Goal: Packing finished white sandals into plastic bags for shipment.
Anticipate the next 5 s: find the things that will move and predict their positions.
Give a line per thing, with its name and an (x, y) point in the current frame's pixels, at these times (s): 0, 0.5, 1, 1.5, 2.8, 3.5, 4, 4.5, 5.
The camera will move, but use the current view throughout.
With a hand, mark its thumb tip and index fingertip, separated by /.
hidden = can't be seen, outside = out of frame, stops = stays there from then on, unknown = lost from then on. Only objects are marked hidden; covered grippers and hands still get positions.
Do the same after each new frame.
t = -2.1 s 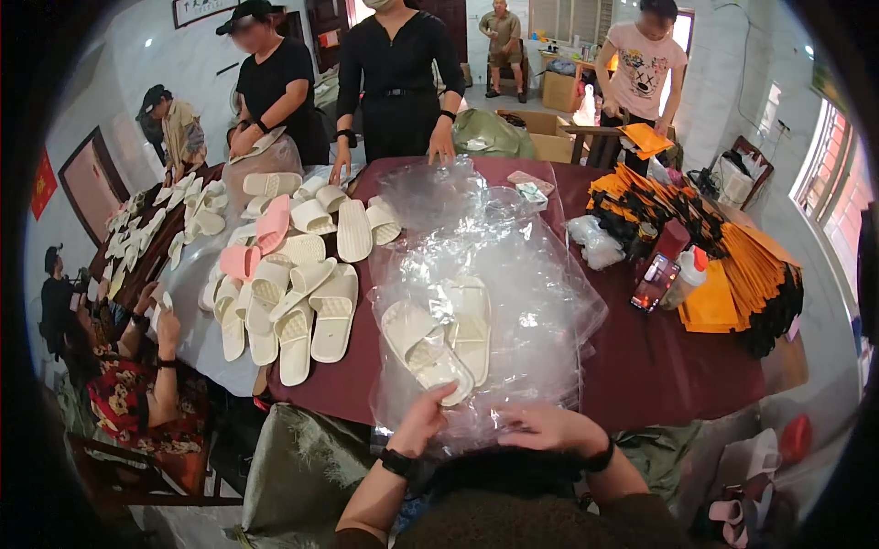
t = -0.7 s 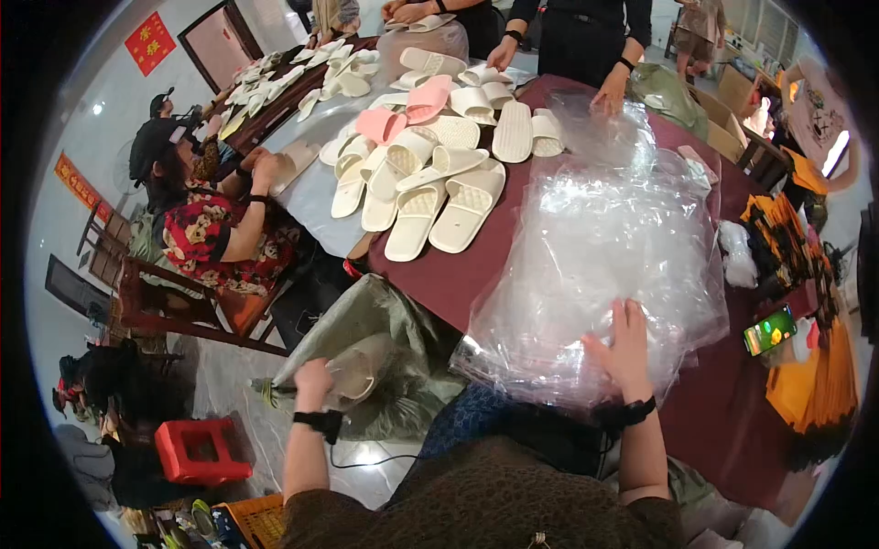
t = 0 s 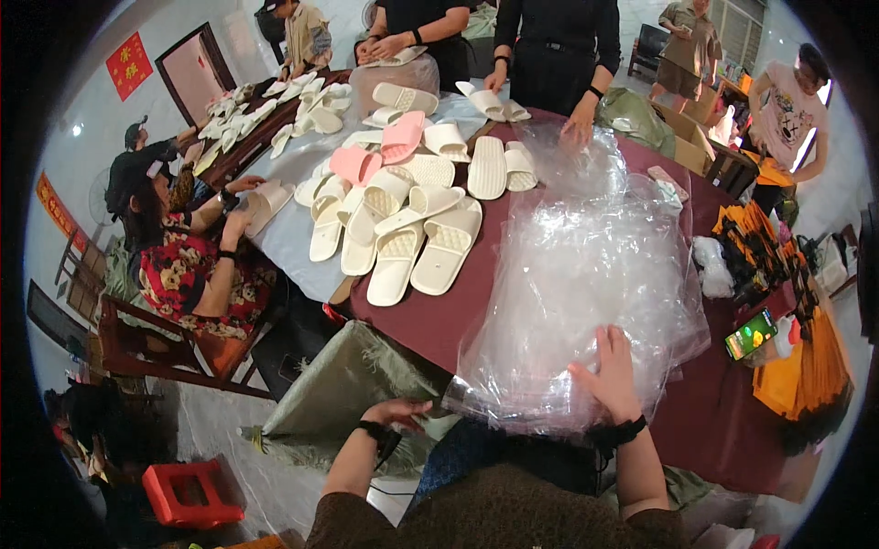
pair of white sandals: (401, 202) (401, 202) (376, 204) (507, 145) (620, 321) (612, 322) (622, 318) (670, 386) (625, 437)
left hand: (426, 406)/(417, 412) (367, 224)/(345, 224) (347, 223)/(348, 224) (378, 234)/(389, 211) (555, 387)/(562, 339) (557, 390)/(561, 341) (556, 388)/(558, 342) (560, 396)/(570, 372) (559, 381)/(566, 359)
right hand: (576, 367)/(604, 330) (566, 367)/(596, 328) (561, 367)/(592, 329) (560, 365)/(591, 328) (606, 346)/(629, 322) (592, 331)/(626, 320) (623, 313)/(629, 321) (681, 388)/(678, 385) (628, 434)/(631, 416)

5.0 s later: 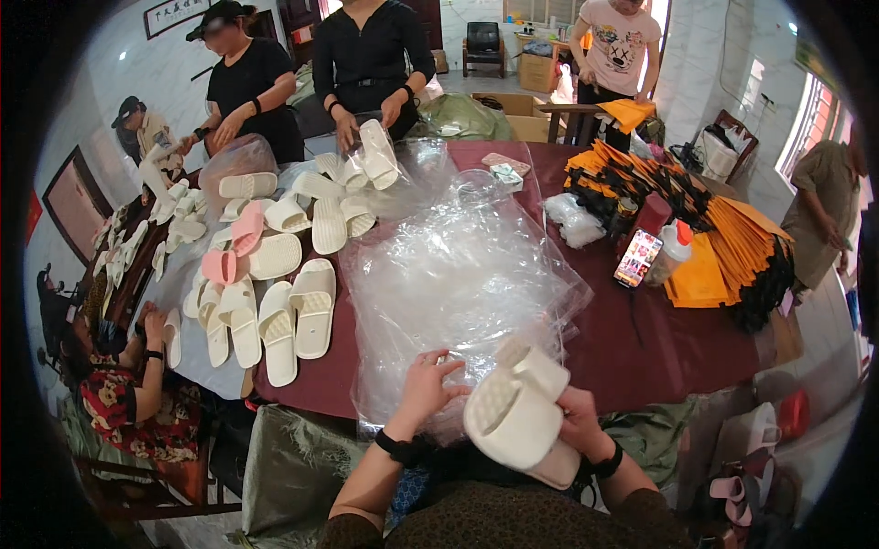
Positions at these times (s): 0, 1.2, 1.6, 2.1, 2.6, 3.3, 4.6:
pair of white sandals: (522, 413) (466, 318) (462, 320) (462, 320) (462, 327) (423, 322) hidden
clear plastic bag: (460, 329) (461, 333) (458, 332) (464, 339) (464, 339) (429, 336) (329, 488)
left hand: (462, 384)/(460, 363) (493, 411)/(506, 404) (431, 381)/(416, 357) (439, 381)/(420, 363) (448, 366)/(439, 345) (424, 376)/(421, 351) (359, 469)/(355, 464)
right hand: (538, 408)/(533, 391) (473, 325)/(483, 322) (478, 412)/(473, 380) (500, 372)/(512, 349) (495, 352)/(485, 351) (507, 341)/(499, 334) (472, 380)/(476, 348)

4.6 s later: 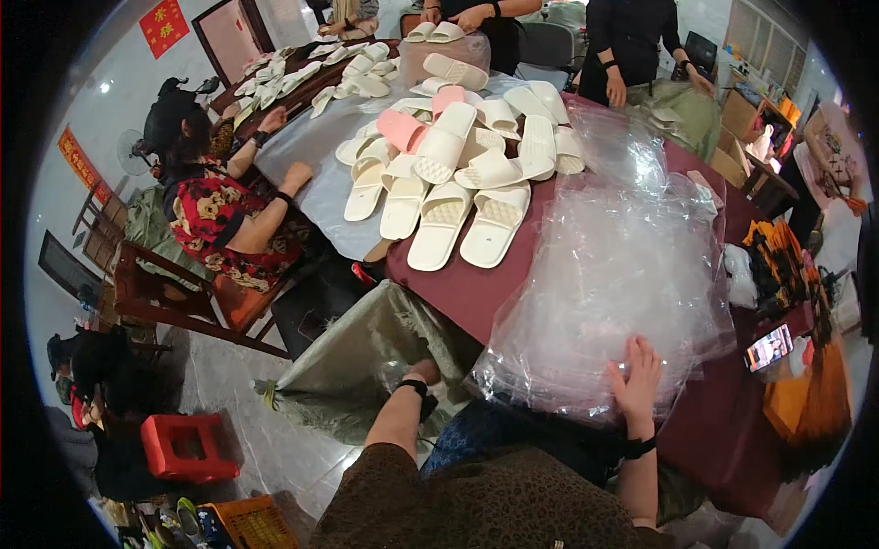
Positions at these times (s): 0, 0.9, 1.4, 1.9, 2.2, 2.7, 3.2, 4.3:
pair of white sandals: (468, 224) (468, 224) (503, 220) (490, 272) (485, 274) (468, 288) (546, 262) (623, 316)
left hand: (437, 375)/(436, 368) (463, 247)/(437, 228) (533, 269)/(522, 226) (484, 332)/(476, 291) (470, 313)/(428, 300) (430, 315)/(416, 299) (477, 304)/(462, 268) (572, 356)/(556, 311)

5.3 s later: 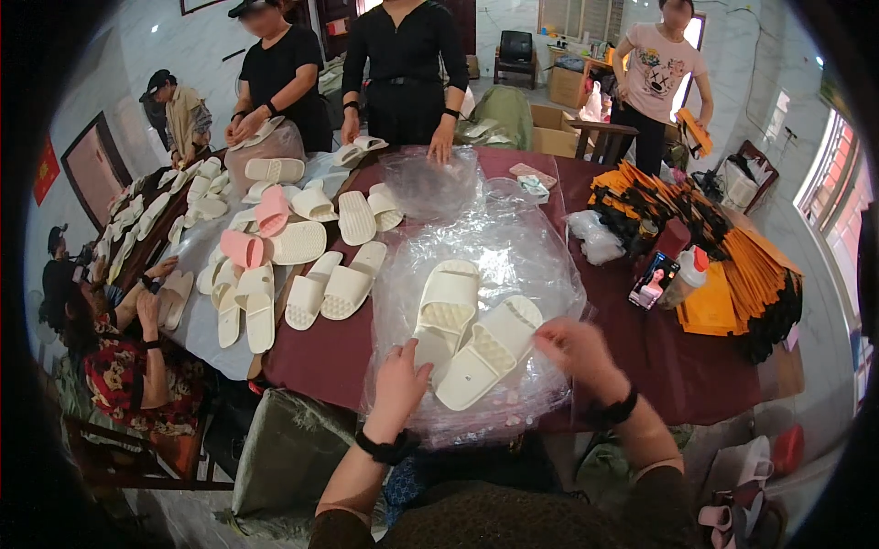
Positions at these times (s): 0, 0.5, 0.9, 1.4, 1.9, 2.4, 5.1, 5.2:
pair of white sandals: (467, 336) (472, 329) (484, 331) (492, 323) (500, 320) (515, 317) (502, 377) (498, 376)
left hand: (432, 364)/(418, 342) (434, 368)/(410, 357) (457, 380)/(429, 364) (463, 403)/(439, 368) (459, 408)/(450, 369) (478, 416)/(483, 377) (479, 375)/(489, 345) (487, 380)/(497, 350)
right hand: (542, 340)/(543, 335) (469, 371)/(488, 336) (477, 355)/(501, 330) (491, 324)/(503, 328) (504, 318)/(516, 325) (528, 314)/(539, 325) (504, 381)/(514, 377) (503, 381)/(512, 373)

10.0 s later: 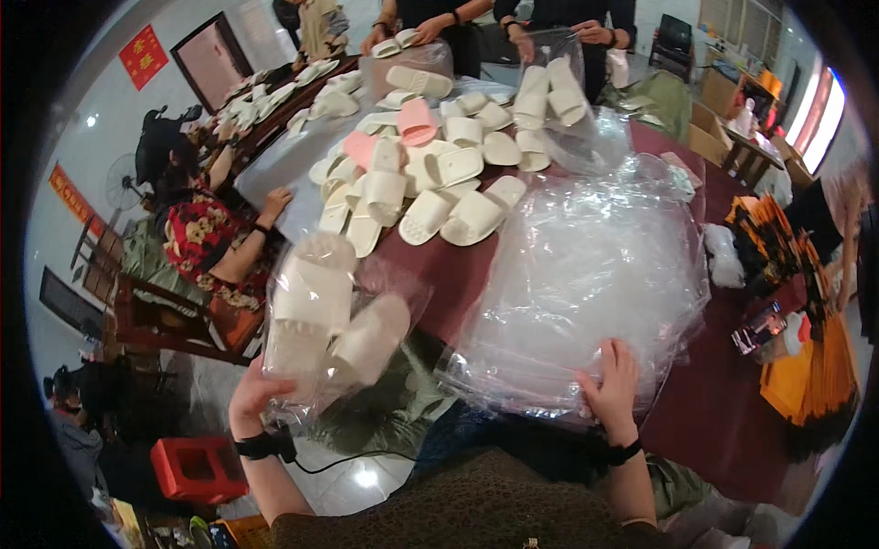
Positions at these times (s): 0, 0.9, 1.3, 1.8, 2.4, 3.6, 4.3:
pair of white sandals: (461, 211) (461, 211) (461, 211) (461, 211) (459, 210) (574, 287) (594, 311)
green woven sack: (391, 398) (391, 398) (361, 360) (354, 375) (395, 389) stops
left hand: (292, 383)/(290, 347) (432, 404)/(424, 381) (367, 356)/(377, 344) (420, 396)/(424, 392) (476, 227)/(457, 183) (519, 290)/(554, 291) (537, 370)/(527, 312)

